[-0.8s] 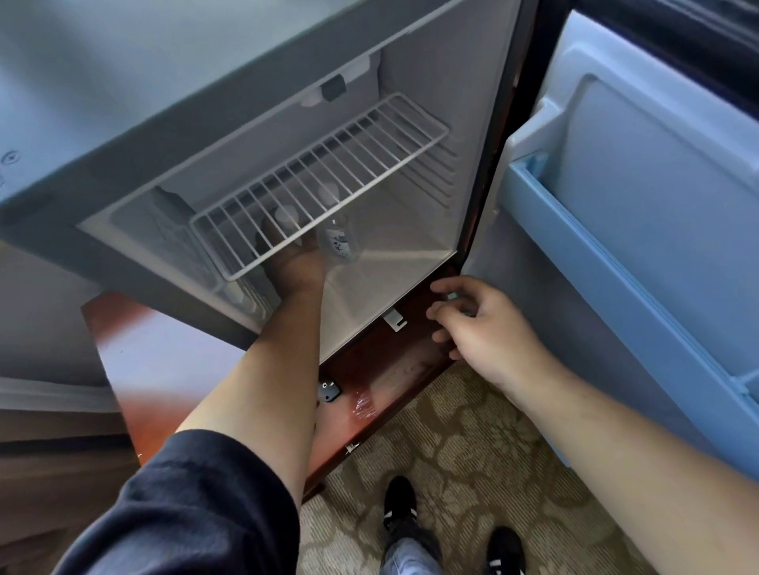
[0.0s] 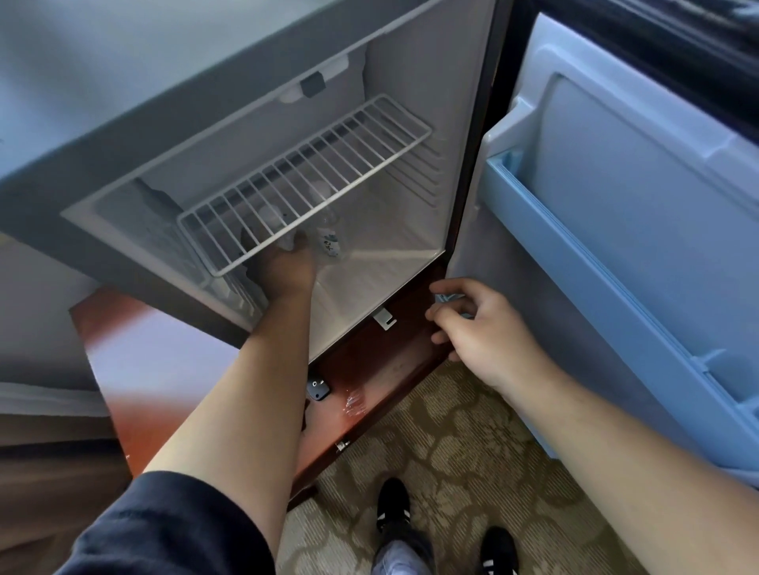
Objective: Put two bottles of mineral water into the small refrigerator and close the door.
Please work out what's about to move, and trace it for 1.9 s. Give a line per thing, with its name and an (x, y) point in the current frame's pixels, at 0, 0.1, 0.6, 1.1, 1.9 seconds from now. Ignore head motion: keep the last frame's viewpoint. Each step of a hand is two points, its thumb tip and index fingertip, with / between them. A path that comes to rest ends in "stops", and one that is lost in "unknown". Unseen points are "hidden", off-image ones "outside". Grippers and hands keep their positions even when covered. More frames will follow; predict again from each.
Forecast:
mini refrigerator door: (617, 255) (617, 255) (617, 255) (581, 275) (394, 276)
left hand: (300, 226)/(269, 236) (308, 246)/(266, 247) (505, 297)/(511, 261) unknown
right hand: (432, 308)/(427, 290) (434, 311)/(427, 292) (624, 423)/(563, 369) outside (201, 390)/(270, 306)

